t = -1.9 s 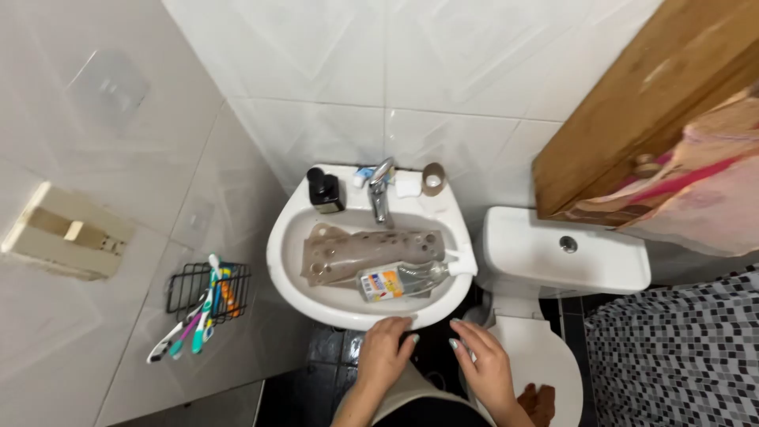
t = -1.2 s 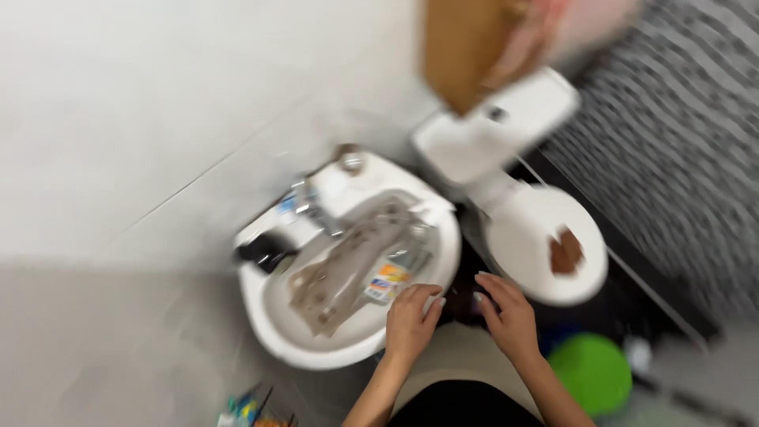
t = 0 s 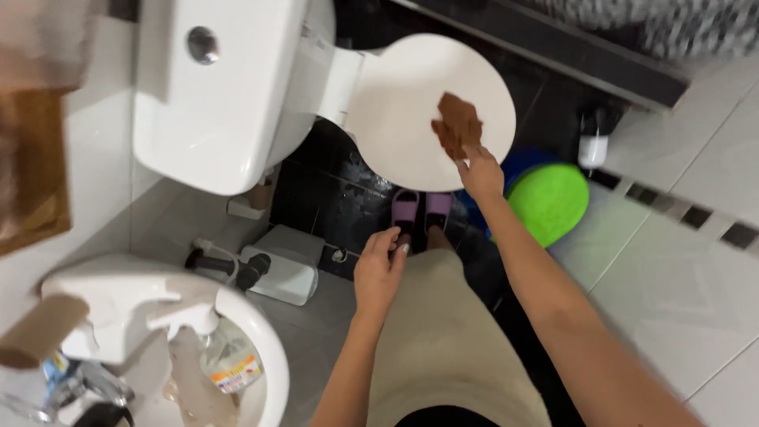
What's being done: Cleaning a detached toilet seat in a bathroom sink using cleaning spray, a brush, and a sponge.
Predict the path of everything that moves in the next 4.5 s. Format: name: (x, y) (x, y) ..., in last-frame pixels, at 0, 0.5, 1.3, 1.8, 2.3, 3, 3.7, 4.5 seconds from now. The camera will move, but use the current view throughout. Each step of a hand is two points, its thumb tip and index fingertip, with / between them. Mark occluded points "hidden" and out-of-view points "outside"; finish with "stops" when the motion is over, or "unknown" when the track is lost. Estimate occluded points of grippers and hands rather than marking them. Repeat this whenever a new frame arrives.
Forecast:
white potty seat ring: hidden hidden hidden (419, 82) (419, 82) (422, 83) (480, 121) outside
green potty lid: (548, 204) (548, 204) hidden hidden (440, 172) (447, 201) stops
left hand: (404, 247)/(397, 229) (415, 190)/(410, 182) (428, 159)/(421, 153) (414, 167)/(410, 164) (421, 177)/(398, 178) (411, 168)/(400, 160) (425, 191)/(420, 183) (245, 377)/(264, 336)

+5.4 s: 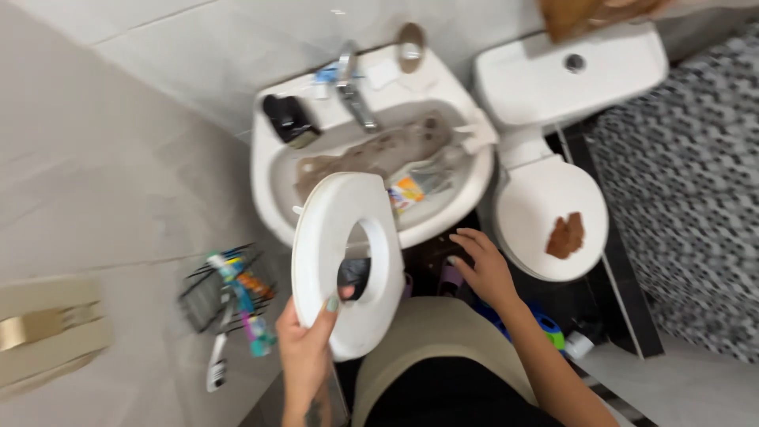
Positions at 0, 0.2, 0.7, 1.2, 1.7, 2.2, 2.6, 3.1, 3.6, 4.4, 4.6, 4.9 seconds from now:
white potty seat ring: (347, 263) (605, 168) (644, 147) (567, 193) (579, 275) (273, 400) (288, 323) (369, 211) (369, 200) (368, 198) (365, 194) (373, 184)
clear spray bottle: (427, 178) (427, 178) (427, 178) (427, 178) (427, 178) (381, 206) (469, 243) (467, 274) (473, 257) (484, 250) (485, 251) (465, 253)
left hand: (333, 303)/(332, 283) (403, 320)/(408, 284) (507, 293)/(507, 281) (474, 283)/(471, 286) (428, 347)/(436, 349) (264, 348)/(311, 346) (282, 273)/(321, 273) (353, 112)/(381, 141) (372, 109)/(382, 150) (368, 124)/(380, 143) (371, 125)/(381, 136) (369, 109)/(383, 125)
right hand: (452, 262)/(452, 238) (510, 249)/(513, 235) (562, 253)/(581, 246) (571, 229)/(592, 215) (500, 136)/(515, 103) (380, 204)/(368, 164) (455, 245)/(455, 196) (428, 240)/(424, 216) (421, 220)/(422, 198) (445, 198)/(452, 182) (445, 197)/(456, 183) (429, 207)/(433, 181)

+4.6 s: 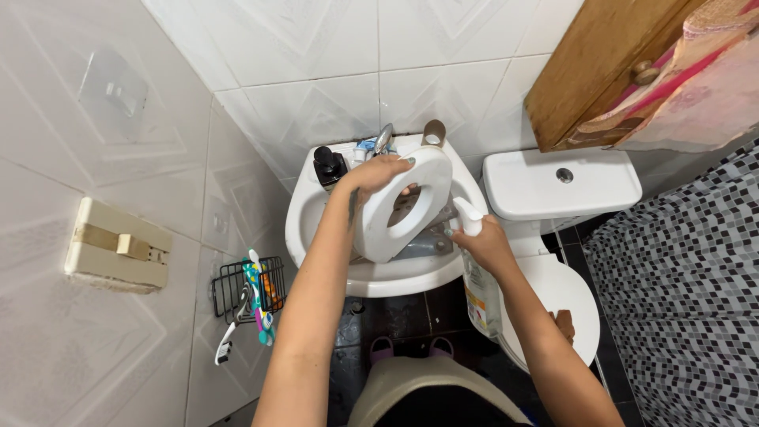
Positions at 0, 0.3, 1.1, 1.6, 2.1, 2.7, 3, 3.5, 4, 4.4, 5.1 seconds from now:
white potty seat ring: (403, 205) (410, 201) (413, 199) (415, 196) (412, 197) (403, 197) (402, 206) (411, 211) (377, 237) (389, 245) (391, 244)
clear spray bottle: (479, 285) (465, 274) (436, 298) (433, 300) (439, 308) (462, 317) (475, 298) (456, 277) (494, 318) (468, 302) (476, 339)
left hand: (412, 165)/(416, 176) (413, 154)/(419, 169) (405, 149)/(420, 162) (404, 152)/(421, 160) (400, 154)/(414, 161) (377, 153)/(386, 158) (369, 167)/(373, 173) (392, 202)/(386, 177) (351, 274)/(356, 265) (377, 309)/(373, 288) (362, 299)/(342, 283)
right hand: (454, 235)/(464, 228) (443, 234)/(449, 217) (407, 260)/(416, 240) (405, 257)/(412, 241) (402, 268)/(414, 257) (418, 283)/(431, 270) (443, 260)/(454, 254) (439, 239)/(450, 221) (463, 289)/(467, 262) (433, 252)/(447, 249) (440, 301)/(450, 286)

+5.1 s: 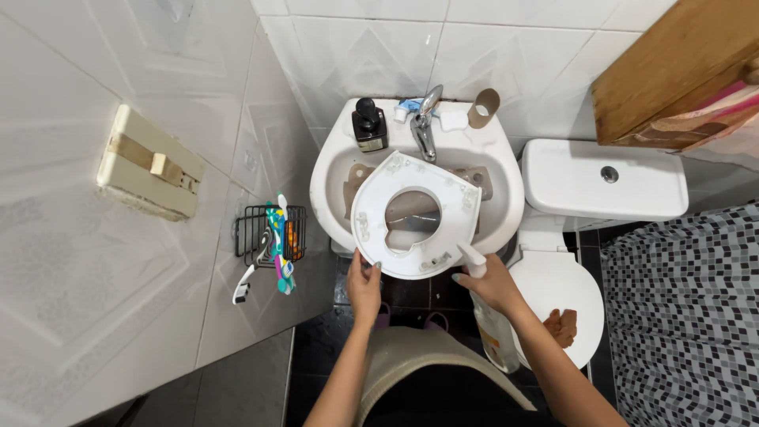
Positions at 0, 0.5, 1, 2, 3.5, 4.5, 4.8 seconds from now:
white potty seat ring: (415, 216) (416, 219) (416, 214) (417, 218) (427, 214) (447, 207) (443, 209)
clear spray bottle: (492, 323) (458, 329) (437, 304) (453, 295) (501, 296) (622, 185) (625, 184)
left hand: (378, 266)/(360, 247) (378, 268)/(358, 248) (379, 268)/(358, 248) (380, 268)/(359, 247) (407, 265)/(407, 247) (434, 238)/(426, 221) (418, 246)/(408, 229)
right hand: (458, 280)/(469, 267) (402, 298)/(412, 271) (394, 255)/(410, 245) (433, 228)/(449, 227) (500, 282)/(511, 271) (646, 179)/(653, 162) (649, 175)/(675, 159)

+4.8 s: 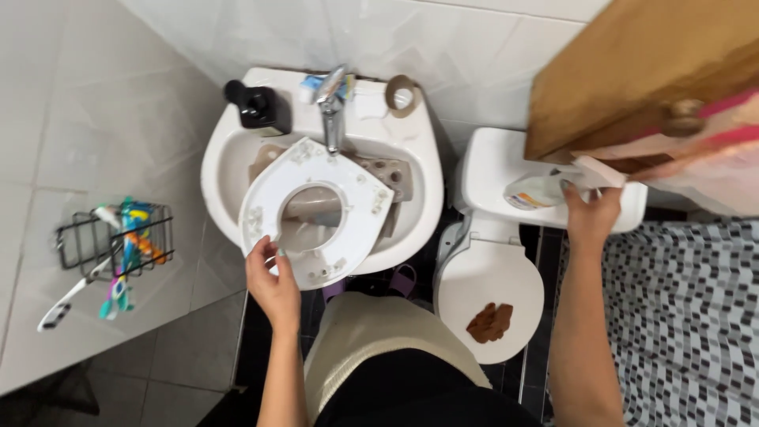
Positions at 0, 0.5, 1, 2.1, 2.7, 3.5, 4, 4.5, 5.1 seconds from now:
white potty seat ring: (314, 215) (301, 220) (314, 234) (169, 240) (142, 252) (184, 252) (226, 249) (265, 219) (282, 219)
translucent brown suction mat: (374, 178) (374, 178) (374, 178) (278, 190) (248, 156) (138, 186) stops
blue cleaning toothbrush: hidden hidden hidden hidden (319, 192) (346, 192) (360, 192) (392, 226) (359, 251)
left hand: (278, 255)/(267, 237) (245, 250)/(230, 234) (255, 267)/(256, 261) (151, 275)/(128, 248) (86, 316)/(90, 271) (142, 304)/(142, 267) (167, 305)/(180, 276) (214, 269)/(230, 256) (211, 257)/(244, 250)
right hand: (568, 185)/(598, 169) (439, 219)/(445, 204) (372, 211)/(377, 200) (312, 235)/(299, 202) (330, 182)/(317, 162) (349, 215)/(345, 205) (371, 199)/(369, 190) (408, 231)/(408, 221) (376, 272)/(366, 250)

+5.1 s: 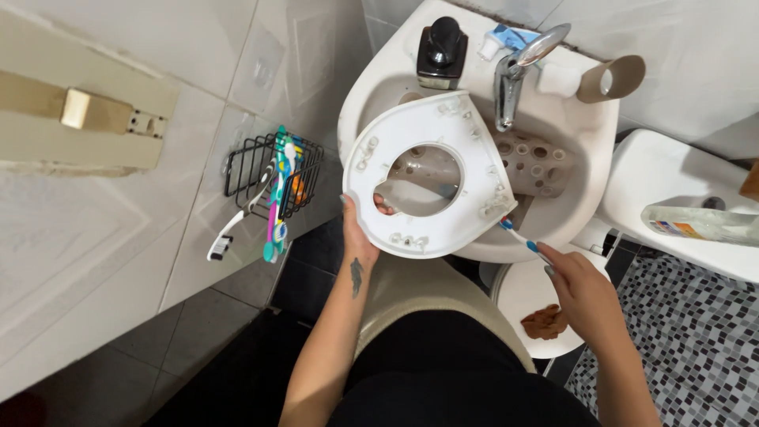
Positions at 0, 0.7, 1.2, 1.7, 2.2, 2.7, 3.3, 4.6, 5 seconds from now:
white potty seat ring: (425, 177) (428, 173) (428, 172) (423, 172) (458, 188) (497, 188) (490, 183) (474, 183) (481, 193)
blue cleaning toothbrush: (529, 243) (430, 268) (457, 264) (486, 246) (568, 209) (560, 169) (572, 166) (519, 162) (516, 175)
left hand: (340, 196)/(375, 198) (340, 199)/(372, 189) (343, 202)/(375, 195) (362, 215)/(341, 197) (409, 247)/(428, 209) (428, 200)/(455, 132) (442, 190)/(456, 159) (436, 189)/(450, 159) (467, 193)/(486, 162)
right hand: (550, 272)/(540, 244) (453, 282)/(442, 275) (480, 278)/(471, 274) (502, 268)/(493, 268) (587, 234)/(584, 215) (603, 183)/(602, 172) (602, 173)/(599, 161) (547, 169)/(541, 154) (547, 189)/(543, 173)

